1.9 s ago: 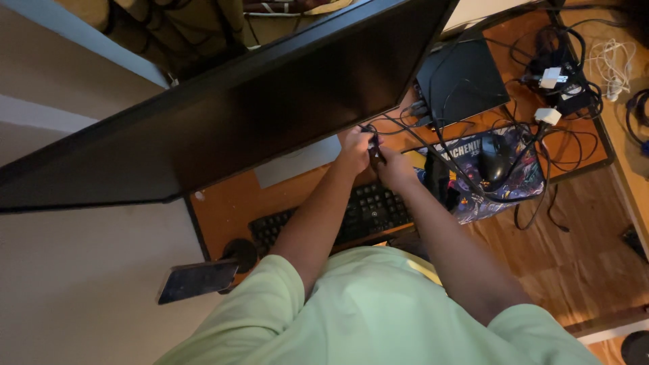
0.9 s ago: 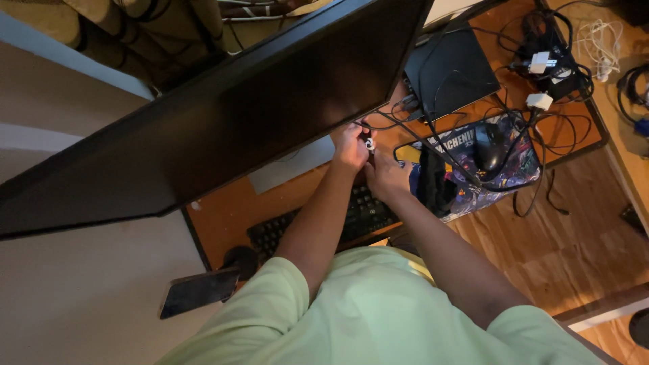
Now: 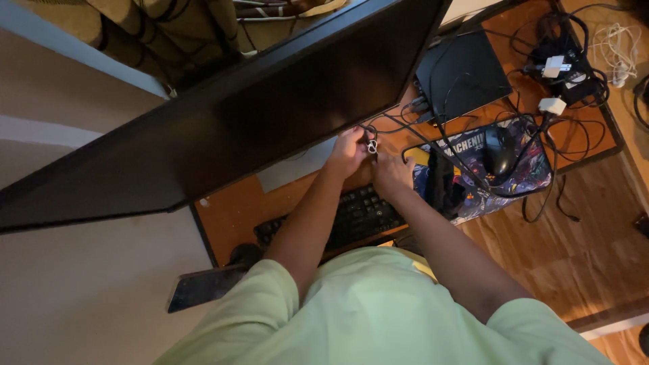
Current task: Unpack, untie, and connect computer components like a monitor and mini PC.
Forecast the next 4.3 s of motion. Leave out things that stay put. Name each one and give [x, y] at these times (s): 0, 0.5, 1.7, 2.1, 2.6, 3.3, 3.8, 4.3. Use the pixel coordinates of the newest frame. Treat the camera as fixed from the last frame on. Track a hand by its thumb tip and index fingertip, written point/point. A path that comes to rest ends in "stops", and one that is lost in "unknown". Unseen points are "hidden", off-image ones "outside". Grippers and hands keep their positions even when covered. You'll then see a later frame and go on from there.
left hand: [366, 134]/[371, 135] [368, 141]/[375, 140] [379, 141]/[380, 145] [372, 142]/[374, 146] [365, 150]/[369, 152] [368, 146]/[373, 148] [371, 149]/[378, 146] [374, 150]/[378, 151]
right hand: [374, 166]/[378, 164] [372, 163]/[379, 158] [378, 158]/[379, 146] [386, 153]/[393, 136] [385, 156]/[385, 148] [376, 148]/[378, 152] [378, 148]/[382, 150] [379, 152]/[383, 150]

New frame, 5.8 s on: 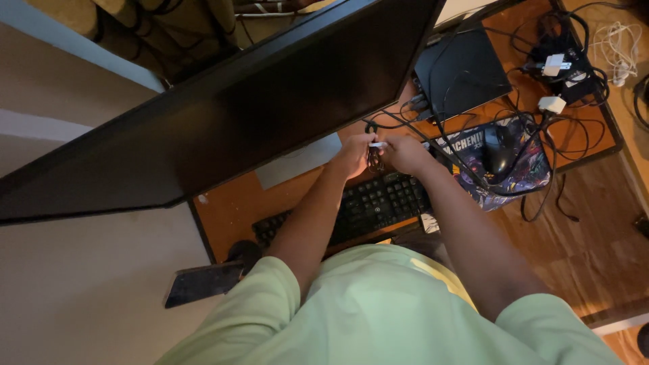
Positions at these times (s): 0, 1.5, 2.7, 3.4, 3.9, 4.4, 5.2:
left hand: [374, 134]/[380, 140] [377, 140]/[382, 141] [369, 144]/[358, 122] [372, 147]/[374, 144] [368, 142]/[368, 139] stops
right hand: [381, 152]/[381, 147] [382, 139]/[379, 148] [380, 149]/[379, 141] [375, 146]/[377, 141] [374, 145]/[372, 145] stops

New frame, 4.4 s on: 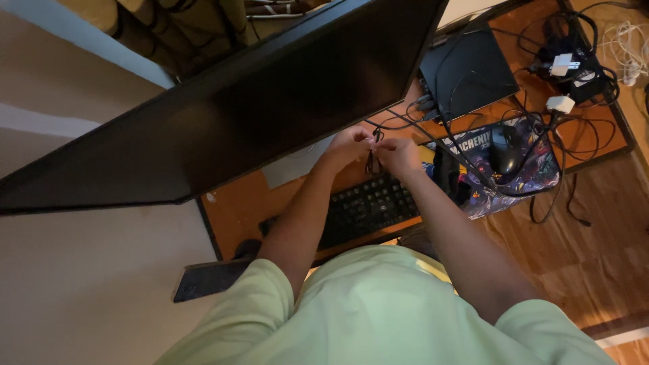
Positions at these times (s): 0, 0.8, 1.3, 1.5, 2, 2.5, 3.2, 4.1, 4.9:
left hand: [373, 140]/[372, 142] [372, 143]/[371, 141] [368, 143]/[367, 143] [370, 147]/[370, 146] [373, 143]/[373, 145] [371, 148]/[370, 149] [373, 147]/[371, 145] [372, 149]/[373, 149] [337, 147]/[338, 149]
right hand: [373, 148]/[377, 149] [375, 145]/[380, 148] [374, 150]/[376, 147] [375, 150]/[376, 148] [373, 149]/[377, 146] [371, 150]/[377, 143] [378, 150]/[380, 149] [380, 154]/[378, 149] [407, 152]/[413, 154]

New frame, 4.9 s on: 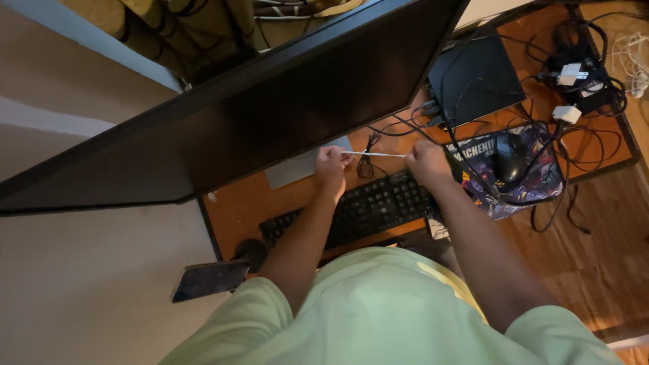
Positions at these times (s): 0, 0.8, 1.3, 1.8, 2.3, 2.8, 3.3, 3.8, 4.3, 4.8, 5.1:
coiled black cable: [367, 156] [378, 152] [369, 148] [374, 145] [380, 149] [380, 155] [381, 149] [380, 151] [380, 152] [382, 147] [381, 145]
white twist tie: [369, 154] [378, 150] [373, 143] [376, 144] [378, 146] [376, 153] [382, 151] [382, 151] [382, 148] stops
left hand: [338, 148]/[339, 149] [369, 147]/[372, 147] [359, 143]/[354, 144] [361, 148]/[357, 149] [372, 145]/[374, 149] [383, 154]/[385, 152] [379, 145]/[384, 153] [379, 137]/[386, 143] [378, 139]/[383, 141] [383, 133]/[385, 135] [379, 130]/[383, 133]
right hand: [408, 154]/[414, 156] [385, 153]/[381, 155] [405, 142]/[405, 148] [410, 140]/[408, 142] [386, 134]/[383, 144] [374, 134]/[375, 126] [388, 133]/[384, 124] [385, 135]/[379, 129] [384, 145]/[395, 140] [386, 164]/[390, 148] [379, 166]/[383, 152]

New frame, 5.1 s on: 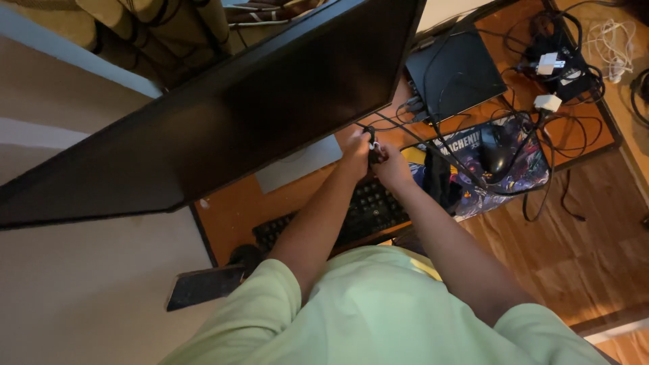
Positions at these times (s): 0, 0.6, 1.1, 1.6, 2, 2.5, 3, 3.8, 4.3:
left hand: [370, 132]/[373, 135] [368, 136]/[369, 129] [374, 132]/[376, 127] [374, 131]/[381, 132] [373, 140]/[375, 129] [373, 154]/[370, 147] [371, 148]/[367, 149] [351, 152]/[350, 151] [372, 150]/[380, 148]
right hand: [371, 168]/[374, 154] [380, 163]/[384, 162] [387, 166]/[394, 166] [387, 168]/[391, 170] [382, 165]/[384, 160] [380, 146]/[384, 140] [371, 143]/[380, 139] [400, 140]/[403, 141] [383, 153]/[398, 149]

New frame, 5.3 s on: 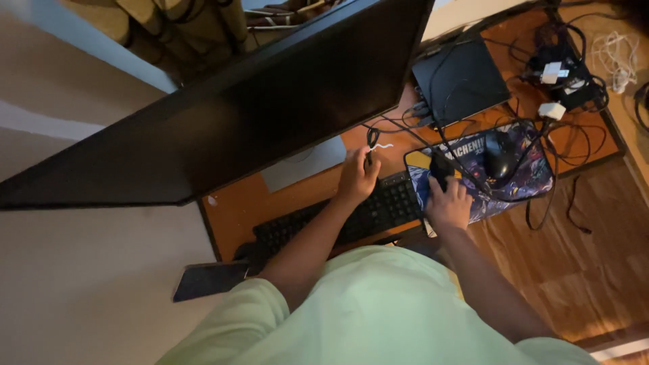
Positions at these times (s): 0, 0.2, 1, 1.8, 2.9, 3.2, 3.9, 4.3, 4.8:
black cloth: [441, 169] [417, 158] [307, 160] [278, 176] [306, 164] [299, 178] [310, 150] [277, 174] [277, 176]
left hand: [378, 157]/[369, 149] [366, 163]/[359, 154] [305, 179]/[293, 162] [262, 160]/[260, 155] [281, 181]/[270, 167] [271, 167]/[266, 153] [267, 181]/[252, 163] [256, 174]/[245, 165] [257, 169]/[255, 167]
right hand: [433, 198]/[432, 178] [416, 166]/[411, 156] [309, 180]/[296, 158] [273, 184]/[269, 163] [309, 144]/[315, 127] [291, 180]/[289, 152] [312, 146]/[313, 127] [268, 184]/[259, 157] [284, 185]/[280, 165]

